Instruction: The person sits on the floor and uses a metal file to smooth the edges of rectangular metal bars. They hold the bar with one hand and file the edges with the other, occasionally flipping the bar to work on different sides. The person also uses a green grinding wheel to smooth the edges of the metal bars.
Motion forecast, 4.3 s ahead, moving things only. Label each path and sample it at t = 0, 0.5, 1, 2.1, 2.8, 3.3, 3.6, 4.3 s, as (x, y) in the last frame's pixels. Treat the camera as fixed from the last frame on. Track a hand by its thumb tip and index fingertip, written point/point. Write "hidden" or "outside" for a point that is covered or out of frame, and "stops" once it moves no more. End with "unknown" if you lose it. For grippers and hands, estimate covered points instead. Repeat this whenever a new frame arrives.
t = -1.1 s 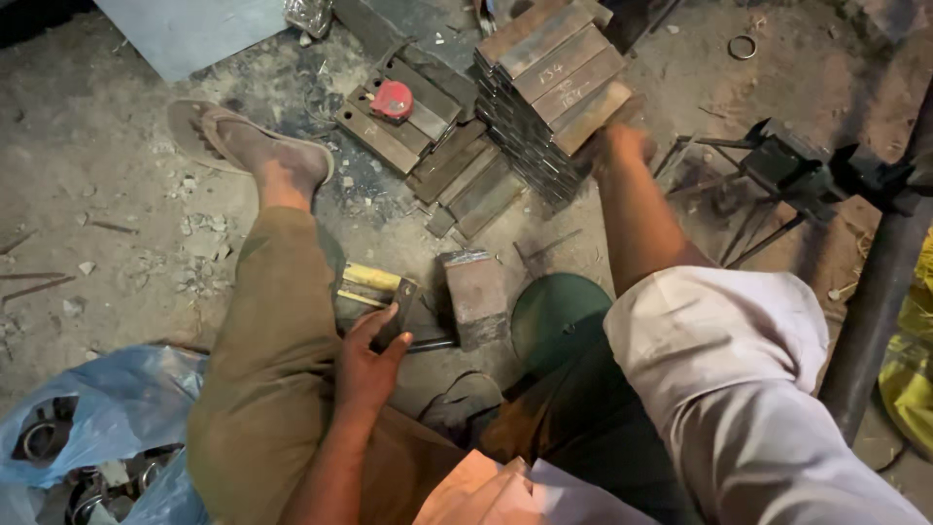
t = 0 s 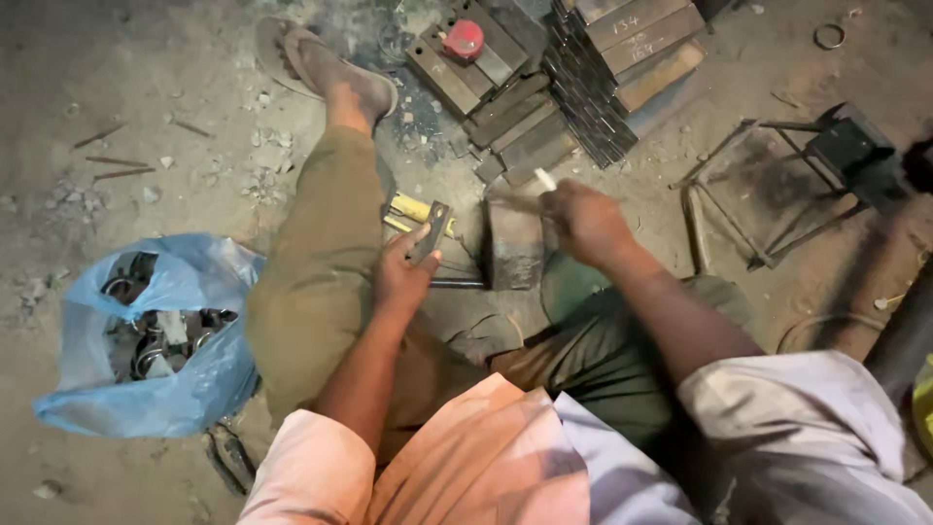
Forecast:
dark grey flat metal bar with holes: (429, 233) (462, 225) (542, 228) (544, 235) (516, 227) stops
rusty brown flat metal bar: (522, 195) (511, 239) (546, 233) (546, 241) (517, 232) stops
white chalk stick: (545, 179) (564, 196) (612, 194) (572, 201) (593, 209) (586, 211) (590, 201) (559, 192)
left hand: (439, 256)/(427, 227) (462, 254)/(458, 224) (530, 248)/(539, 222) (502, 256)/(521, 221) (478, 259)/(452, 218) (478, 259)/(452, 215) (475, 259)/(453, 210) (482, 241)/(482, 205)
right hand: (550, 215)/(545, 201) (557, 238)/(560, 218) (599, 228)/(603, 213) (570, 246)/(571, 219) (576, 242)/(578, 228) (569, 243)/(577, 240) (570, 245)/(575, 216) (560, 246)/(556, 213)

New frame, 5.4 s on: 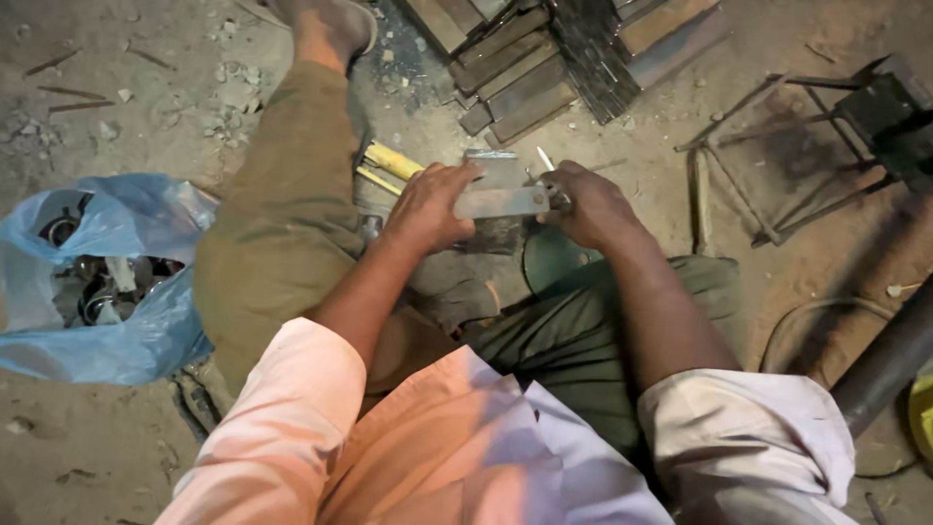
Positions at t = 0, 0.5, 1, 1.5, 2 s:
white chalk stick: (545, 159) (549, 163) (574, 185) (565, 195) (549, 157)
left hand: (466, 223)/(478, 168) (469, 229)/(477, 172) (444, 238)/(425, 181) (442, 237)/(420, 176) (478, 237)/(477, 161)
right hand: (543, 220)/(543, 182) (546, 221)/(547, 186) (552, 230)/(555, 206) (546, 227)/(540, 213) (544, 220)/(546, 179)

